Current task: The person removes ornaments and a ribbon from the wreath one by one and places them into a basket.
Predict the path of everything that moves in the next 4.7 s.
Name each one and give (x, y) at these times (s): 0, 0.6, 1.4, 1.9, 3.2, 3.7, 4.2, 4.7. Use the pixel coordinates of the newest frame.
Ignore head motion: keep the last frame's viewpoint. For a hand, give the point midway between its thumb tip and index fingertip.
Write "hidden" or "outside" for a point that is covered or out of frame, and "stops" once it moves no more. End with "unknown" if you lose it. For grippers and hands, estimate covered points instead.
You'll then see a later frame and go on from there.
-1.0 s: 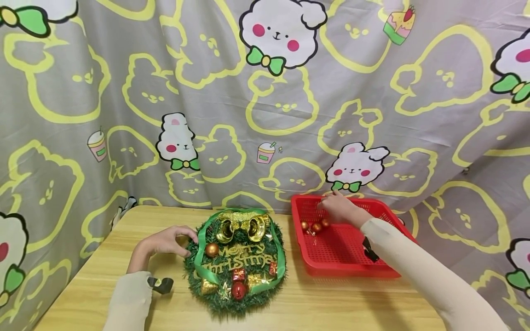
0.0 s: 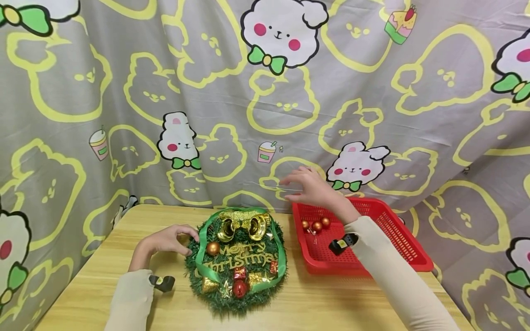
small gold ball ornament: (214, 248) (214, 248) (214, 248) (214, 248) (213, 248) (213, 248) (221, 244) (229, 242)
right hand: (282, 193) (243, 204) (218, 233) (214, 242) (210, 253) (211, 251) (219, 248) (228, 246)

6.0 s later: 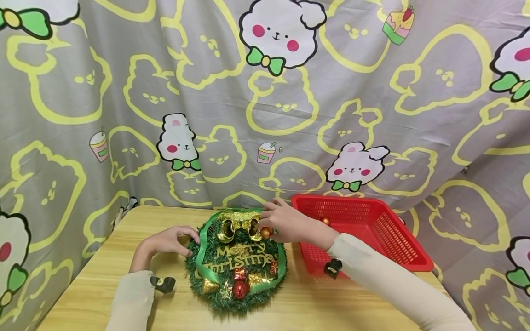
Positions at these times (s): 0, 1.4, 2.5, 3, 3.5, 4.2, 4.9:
small gold ball ornament: (266, 233) (312, 209) (316, 206) (318, 204) (318, 206) (315, 213) (312, 218)
right hand: (264, 235) (313, 212) (318, 209) (319, 207) (318, 209) (315, 214) (313, 217)

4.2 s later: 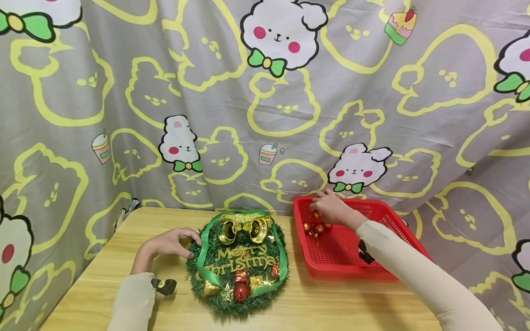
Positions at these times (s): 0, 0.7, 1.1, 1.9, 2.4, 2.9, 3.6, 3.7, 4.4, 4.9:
small gold ball ornament: (316, 214) (314, 219) (313, 222) (324, 236) stops
right hand: (317, 215) (315, 219) (315, 219) (314, 222) (314, 221) (314, 217) (302, 211) (299, 211) (279, 225) (278, 238)

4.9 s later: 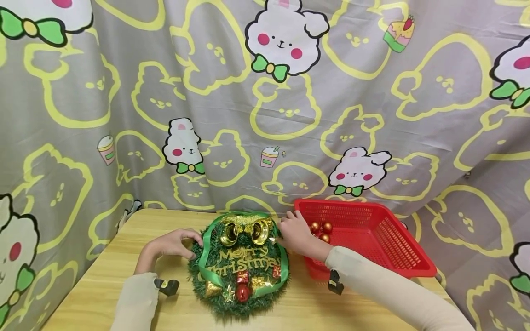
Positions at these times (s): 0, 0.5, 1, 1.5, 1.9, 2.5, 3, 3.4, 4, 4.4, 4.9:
green satin ribbon: (248, 213) (248, 213) (249, 213) (248, 213) (248, 213) (249, 213) (250, 214) (251, 216) (253, 214) (258, 210) (267, 196)
right hand: (280, 240) (278, 246) (278, 245) (275, 241) (273, 240) (270, 221) (264, 214) (263, 206) (269, 193) (280, 186) (300, 167)

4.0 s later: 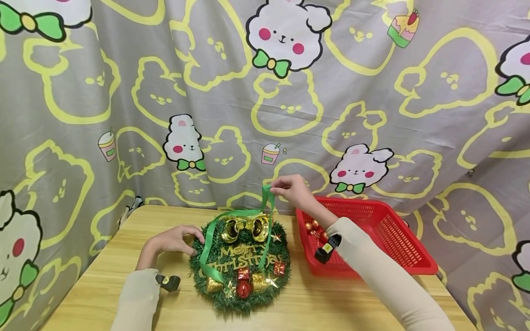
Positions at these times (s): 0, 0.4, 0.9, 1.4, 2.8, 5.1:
green satin ribbon: (253, 211) (259, 207) (268, 193) (278, 184) (310, 190) (428, 179)
right hand: (270, 190) (281, 184) (301, 164) (312, 148) (351, 139) (492, 119)

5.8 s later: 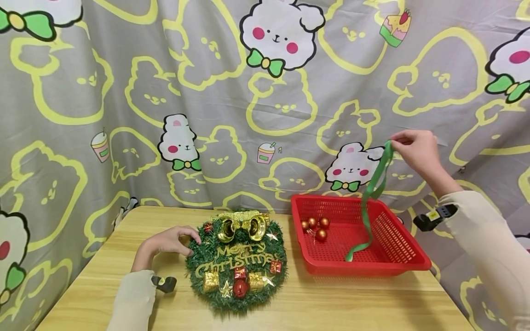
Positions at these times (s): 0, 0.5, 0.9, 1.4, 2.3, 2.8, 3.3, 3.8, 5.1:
green satin ribbon: (370, 188) (335, 212) (324, 216) (316, 226) (326, 235) (329, 241) stops
right hand: (394, 140) (351, 167) (335, 183) (334, 204) (356, 216) (357, 227) (347, 226) (345, 226) (339, 229)

